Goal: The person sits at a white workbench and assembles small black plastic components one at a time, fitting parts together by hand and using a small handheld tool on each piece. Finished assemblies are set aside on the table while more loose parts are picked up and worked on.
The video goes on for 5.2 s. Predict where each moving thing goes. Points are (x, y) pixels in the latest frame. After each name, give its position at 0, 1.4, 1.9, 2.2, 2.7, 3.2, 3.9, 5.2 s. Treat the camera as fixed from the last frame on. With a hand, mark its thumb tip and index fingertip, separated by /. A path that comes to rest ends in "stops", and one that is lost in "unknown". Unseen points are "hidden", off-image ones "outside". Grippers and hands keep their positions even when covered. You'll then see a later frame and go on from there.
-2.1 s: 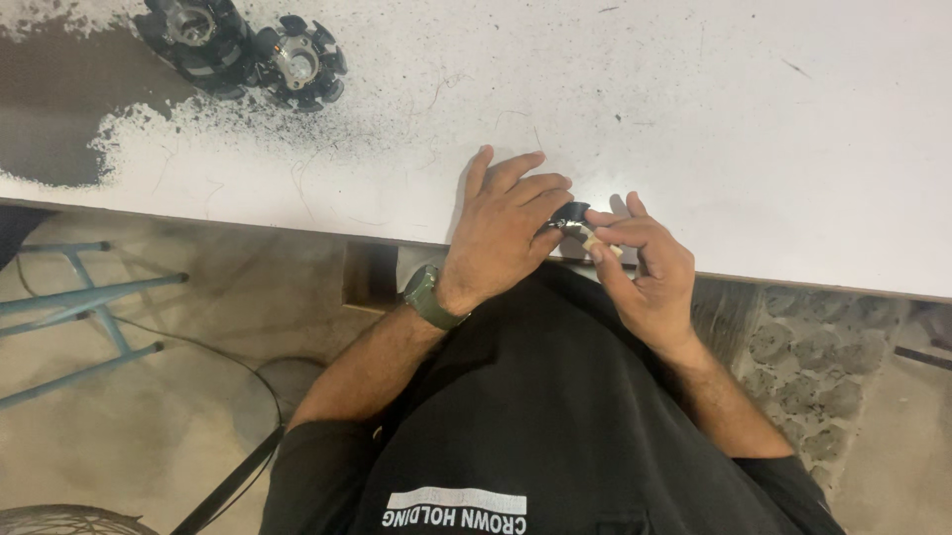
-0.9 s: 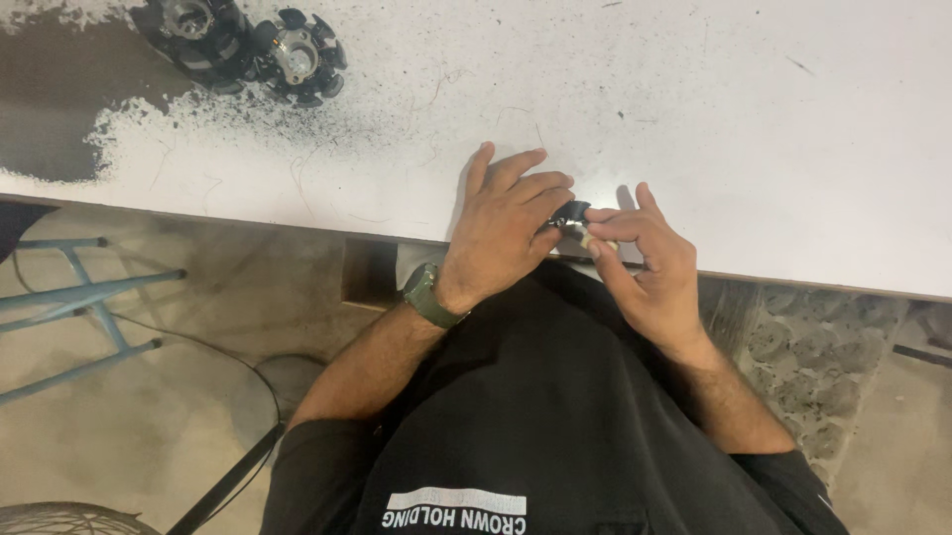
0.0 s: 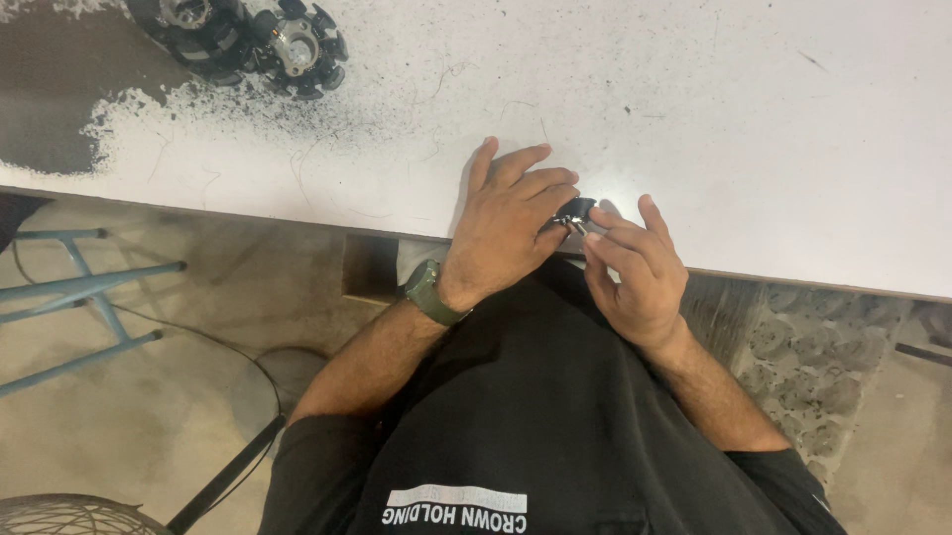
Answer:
small black plastic component: (574, 214) (714, 144) hidden hidden hidden hidden hidden hidden
small cream-handled blade tool: (593, 233) (767, 130) (884, 136) (666, 133) (618, 154) (598, 62) (600, 143) (613, 204)
round black stator with metal hub: (297, 49) (297, 49) (297, 49) (297, 49) (479, 63) (560, 59) (559, 132) (564, 202)
stack of round black stators: (198, 24) (198, 24) (198, 24) (198, 24) (198, 24) (198, 24) (342, 57) (369, 54)
left hand: (562, 230)/(573, 196) (562, 232)/(568, 183) (523, 331)/(536, 274) (358, 92)/(270, 55) (442, 107)/(385, 34) (442, 225)/(436, 169) (369, 94)/outside (564, 207)/(561, 193)
right hand: (589, 238)/(594, 239) (699, 170)/(736, 148) (854, 164)/(864, 154) (643, 172)/(661, 136) (594, 197)/(603, 154) (568, 136)/(584, 68) (586, 192)/(597, 147) (600, 203)/(620, 192)

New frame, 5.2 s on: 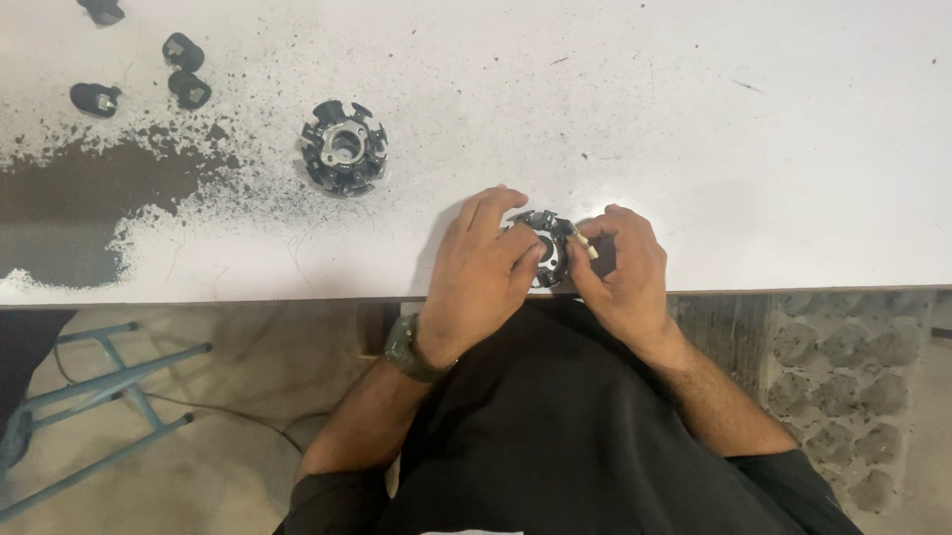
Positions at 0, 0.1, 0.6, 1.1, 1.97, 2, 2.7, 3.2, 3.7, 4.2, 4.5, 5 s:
small cream-handled blade tool: (585, 244) (585, 245) (575, 240) (574, 264) (569, 265) (570, 266) (557, 259) (564, 266) (583, 237) (579, 244) stops
left hand: (538, 254)/(532, 242) (523, 258)/(517, 250) (539, 293)/(542, 251) (537, 257)/(530, 239) (540, 252)/(531, 244) (540, 251)/(530, 245) (531, 252)/(525, 242) (531, 252)/(527, 242) (516, 246)/(504, 237) (527, 244)/(516, 231) (533, 249)/(520, 232) (530, 249)/(526, 220)
right hand: (573, 244)/(588, 232) (574, 244)/(586, 230) (564, 242)/(581, 227) (563, 266)/(574, 251) (557, 261)/(565, 248) (557, 261)/(565, 248) (553, 262)/(559, 254) (555, 259)/(556, 255) (577, 239)/(582, 231) (565, 242)/(571, 227) stops

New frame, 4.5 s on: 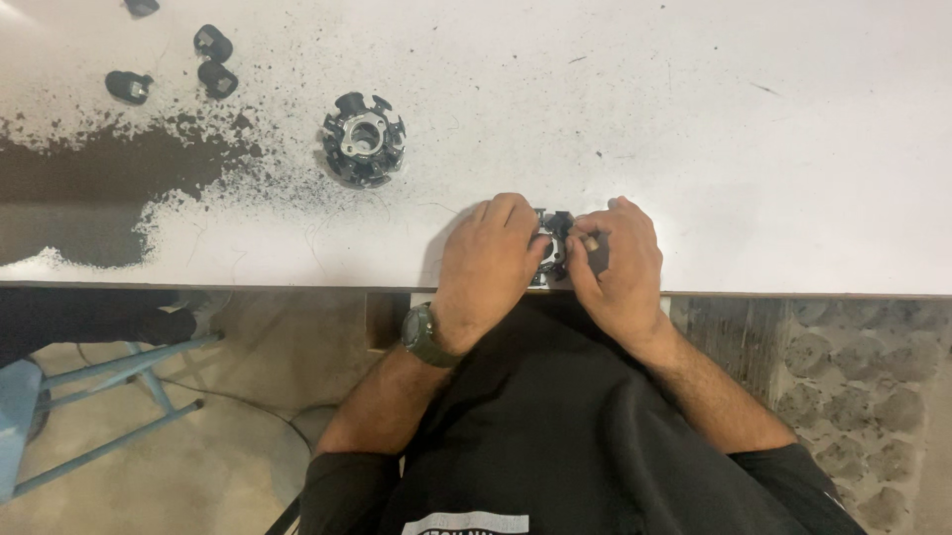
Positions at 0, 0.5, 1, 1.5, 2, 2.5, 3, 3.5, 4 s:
small cream-handled blade tool: (588, 242) (590, 241) (589, 242) (586, 239) (587, 242) (586, 242) (586, 241) (579, 264) (578, 261)
left hand: (544, 244)/(531, 227) (541, 243)/(538, 215) (540, 237)/(532, 221) (535, 221)/(536, 212) (528, 234)/(529, 224) (533, 244)/(533, 233) (534, 251)/(537, 241) (531, 240)/(534, 226) (521, 250)/(528, 234)
right hand: (577, 239)/(584, 226) (575, 239)/(584, 223) (575, 239)/(584, 226) (571, 239)/(582, 223) (572, 240)/(582, 224) (571, 238)/(581, 222) (571, 238)/(581, 224) (568, 263)/(572, 251) (565, 262)/(567, 247)

